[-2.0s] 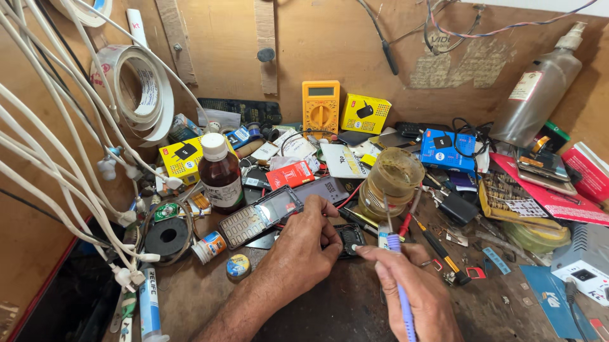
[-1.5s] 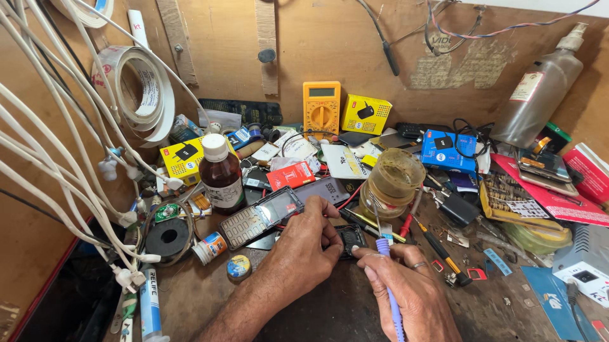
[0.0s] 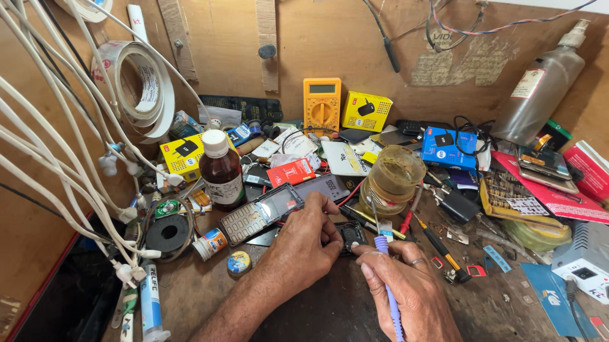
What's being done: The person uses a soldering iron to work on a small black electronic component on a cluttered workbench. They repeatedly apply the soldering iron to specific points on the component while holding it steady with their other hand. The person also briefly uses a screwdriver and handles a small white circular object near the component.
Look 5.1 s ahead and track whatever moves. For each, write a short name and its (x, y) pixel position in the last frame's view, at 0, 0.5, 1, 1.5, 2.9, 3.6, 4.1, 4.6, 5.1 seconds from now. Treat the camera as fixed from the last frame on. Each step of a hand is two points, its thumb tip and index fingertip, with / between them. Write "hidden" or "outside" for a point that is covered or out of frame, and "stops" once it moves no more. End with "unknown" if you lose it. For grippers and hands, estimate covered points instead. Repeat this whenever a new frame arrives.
purple soldering iron: (389, 291) (389, 291) (418, 293) (435, 264) (427, 274) stops
right hand: (364, 268)/(360, 257) (363, 269)/(359, 256) (391, 264)/(384, 235) (404, 256)/(405, 241) (394, 266)/(394, 257) stops

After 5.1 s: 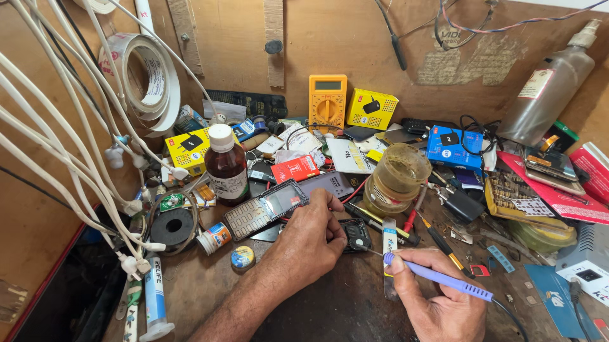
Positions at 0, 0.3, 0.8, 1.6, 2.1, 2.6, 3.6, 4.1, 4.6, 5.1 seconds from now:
purple soldering iron: (428, 273) (429, 274) (435, 274) (395, 285) stops
right hand: (396, 265)/(395, 257) (398, 264)/(397, 256) (405, 261)/(407, 249) (377, 264)/(365, 247) stops

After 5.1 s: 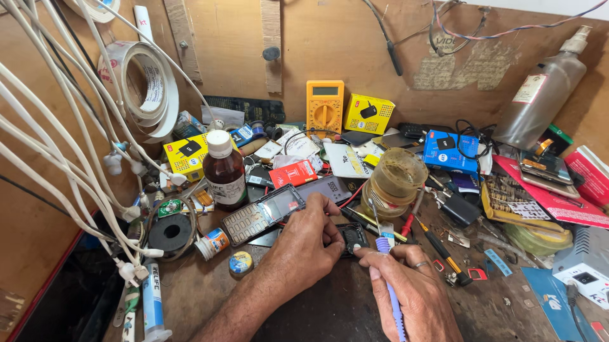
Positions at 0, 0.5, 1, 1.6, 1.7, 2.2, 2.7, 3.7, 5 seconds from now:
purple soldering iron: (391, 290) (416, 291) (434, 275) (427, 280) (427, 280) (427, 280) (425, 279) (429, 280) (435, 277)
right hand: (372, 270)/(362, 253) (392, 264)/(385, 237) (406, 263)/(404, 254) (398, 269)/(397, 262) (398, 268)/(396, 261) (397, 268)/(395, 260) (398, 266)/(395, 261) (399, 266)/(398, 260) (406, 260)/(411, 250)

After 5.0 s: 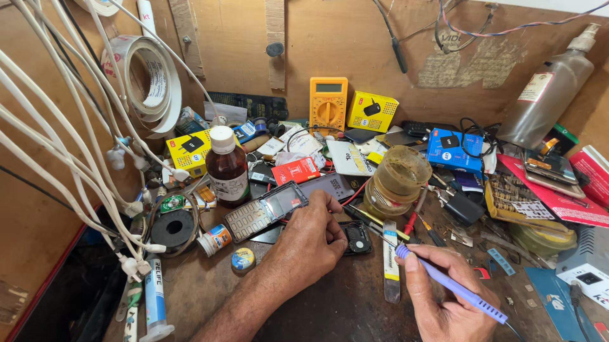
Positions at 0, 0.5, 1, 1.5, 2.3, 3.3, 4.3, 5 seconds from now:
purple soldering iron: (439, 276) (434, 278) (430, 279) (432, 287) (428, 291) (431, 290) (433, 290) (521, 284)
left hand: (340, 241)/(334, 212) (340, 241)/(334, 213) (339, 241)/(335, 214) (339, 239)/(333, 211) (340, 236)/(333, 210) (340, 239)/(333, 211) (345, 234)/(333, 212) (332, 199)/(323, 158)
right hand: (410, 259)/(414, 249) (407, 256)/(411, 243) (408, 259)/(406, 240) (406, 257)/(406, 241) (404, 258)/(403, 241) (404, 258)/(404, 241) (406, 258)/(406, 242) (483, 257)/(491, 243)

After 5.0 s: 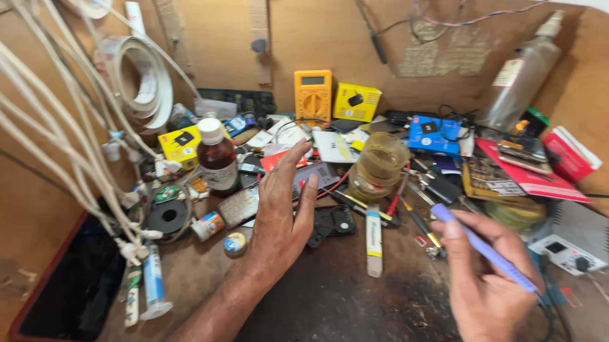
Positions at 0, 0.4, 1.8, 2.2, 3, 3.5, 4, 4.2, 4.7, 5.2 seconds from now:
purple soldering iron: (478, 243) outside outside outside hidden hidden hidden hidden hidden hidden
left hand: (317, 181)/(308, 144) (569, 262)/(557, 167) (569, 232)/(571, 218) (374, 142)/(379, 127) (320, 159)/(321, 145) (329, 213)/(335, 188) (332, 214)/(333, 188) (334, 220)/(334, 187) (333, 213)/(330, 183) (331, 211)/(327, 184)
right hand: (455, 228)/(462, 217) outside (584, 260)/(568, 278) (373, 238)/(371, 225) (347, 239)/(352, 219) (347, 231)/(355, 208) stops

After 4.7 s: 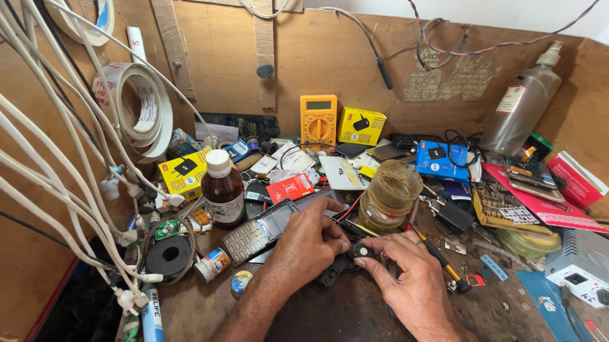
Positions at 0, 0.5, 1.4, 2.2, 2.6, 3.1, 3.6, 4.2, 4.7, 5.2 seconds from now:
small black and silver phone speaker: (363, 251) (362, 251) (361, 249) (362, 249) (364, 250) (358, 246) (352, 243) (349, 244) stops
left hand: (345, 245)/(340, 212) (343, 242)/(337, 213) (343, 242)/(336, 213) (343, 242)/(337, 214) (344, 225)/(333, 204) (328, 218)/(330, 203) (334, 225)/(335, 207) (331, 223)/(329, 203) (333, 248)/(321, 210) (331, 300)/(326, 225)
right hand: (361, 263)/(368, 242) (360, 263)/(367, 241) (361, 261)/(366, 241) (363, 260)/(366, 241) (367, 253)/(370, 241) (366, 246)/(370, 243) (361, 237)/(363, 245) (360, 240)/(364, 248) (358, 243)/(367, 251) (365, 260)/(382, 256)

